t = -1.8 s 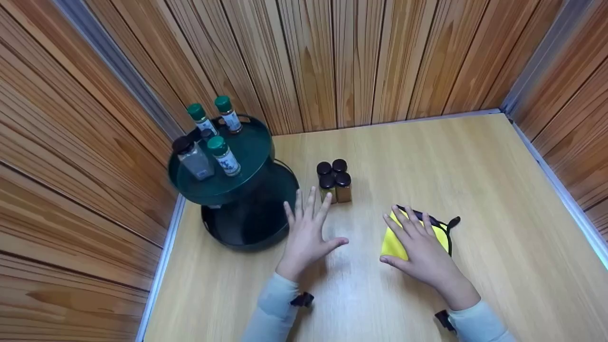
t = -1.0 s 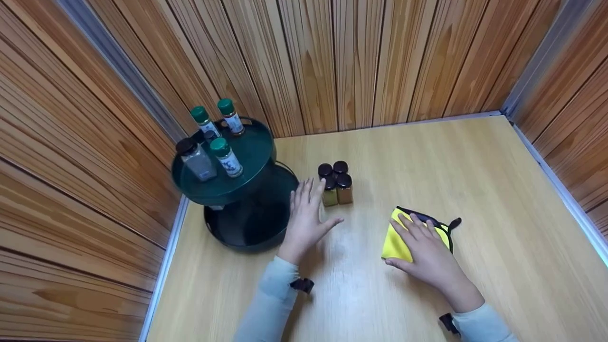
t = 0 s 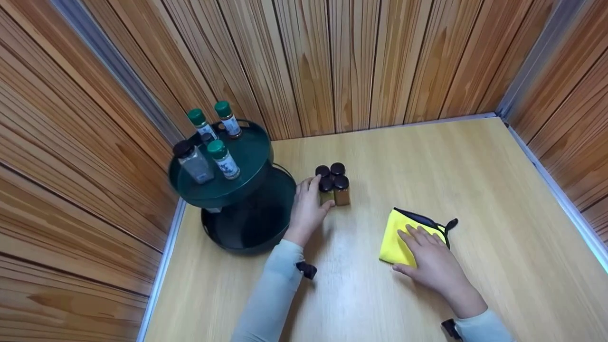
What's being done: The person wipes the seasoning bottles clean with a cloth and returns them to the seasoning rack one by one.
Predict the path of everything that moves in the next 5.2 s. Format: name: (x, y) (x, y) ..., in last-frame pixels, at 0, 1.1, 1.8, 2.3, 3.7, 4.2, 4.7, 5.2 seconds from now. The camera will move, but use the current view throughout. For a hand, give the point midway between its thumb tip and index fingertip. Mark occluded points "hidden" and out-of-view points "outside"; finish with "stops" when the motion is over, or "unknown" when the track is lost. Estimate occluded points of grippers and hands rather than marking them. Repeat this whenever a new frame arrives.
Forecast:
black-capped green seasoning bottle: (327, 191) (327, 191) (325, 191) (325, 193) (351, 224) (359, 231) (363, 234) (362, 235)
yellow cloth with black trim: (410, 236) (410, 236) (410, 236) (412, 234) (417, 222) (416, 222) (412, 221) (385, 222)
left hand: (331, 188) (330, 188) (330, 189) (331, 192) (359, 221) (366, 229) (370, 234) (372, 235)
right hand: (401, 250) (404, 256) (404, 255) (408, 249) (426, 226) (431, 219) (427, 217) (396, 216)

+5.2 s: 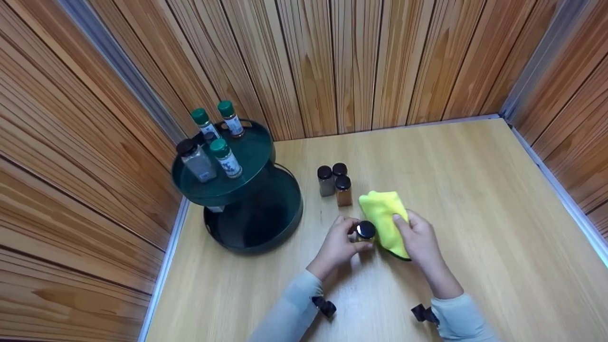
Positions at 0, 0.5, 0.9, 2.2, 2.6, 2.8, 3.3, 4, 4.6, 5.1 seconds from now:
yellow cloth with black trim: (387, 221) (362, 217) (360, 222) (378, 227) (382, 227) (382, 232) (383, 232) (383, 229) stops
right hand: (398, 216) (367, 222) (363, 234) (388, 230) (395, 227) (394, 230) (393, 228) (395, 226) stops

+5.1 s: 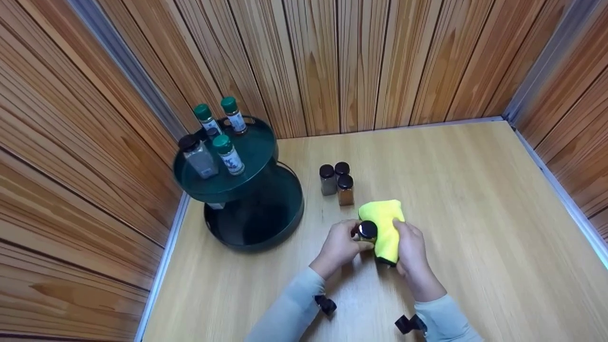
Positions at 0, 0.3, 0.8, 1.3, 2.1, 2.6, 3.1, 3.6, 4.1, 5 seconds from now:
right hand: (397, 223) (399, 221) (399, 219) (394, 226) (406, 220) (411, 218) (411, 218) (408, 218) (398, 218) (394, 221)

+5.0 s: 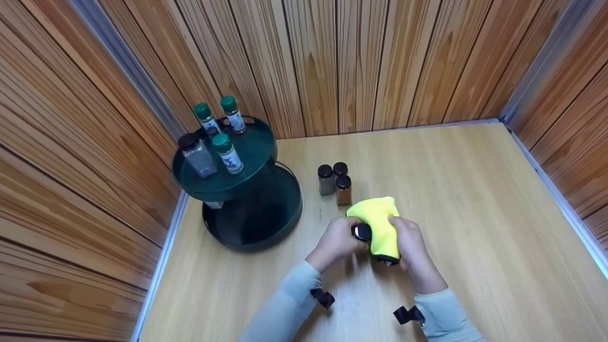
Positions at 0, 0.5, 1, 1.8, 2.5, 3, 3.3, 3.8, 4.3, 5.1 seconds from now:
yellow cloth with black trim: (379, 225) (381, 223) (380, 228) (380, 227) (379, 230) (385, 229) (390, 227) (392, 226) (391, 224) (378, 229)
right hand: (391, 221) (391, 217) (390, 221) (390, 219) (388, 225) (397, 222) (403, 220) (407, 219) (407, 216) (389, 223)

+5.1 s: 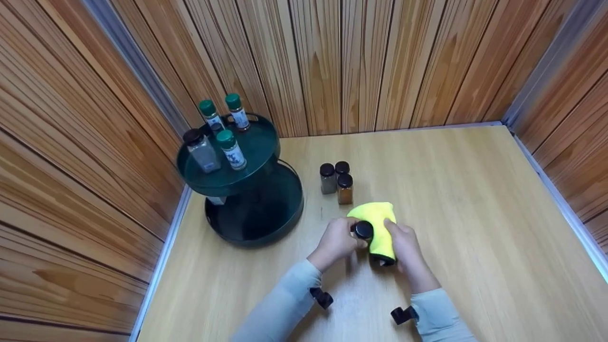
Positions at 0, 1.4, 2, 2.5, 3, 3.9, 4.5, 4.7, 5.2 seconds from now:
right hand: (390, 222) (391, 220) (393, 216) (392, 215) (390, 222) (388, 218) (395, 223) (398, 219) (403, 214)

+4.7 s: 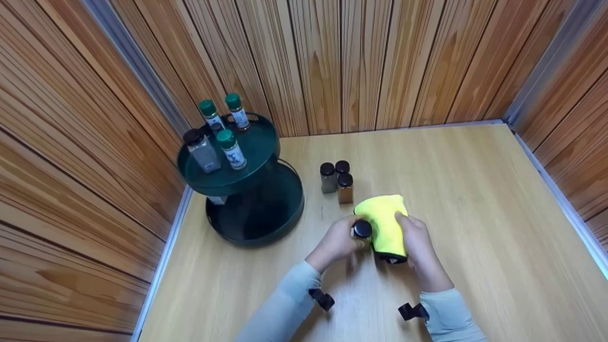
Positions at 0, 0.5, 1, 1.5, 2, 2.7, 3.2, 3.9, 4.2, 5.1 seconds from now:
right hand: (399, 218) (403, 213) (393, 214) (384, 218) (386, 217) (384, 223) (384, 221) (384, 223) (381, 222) (390, 227)

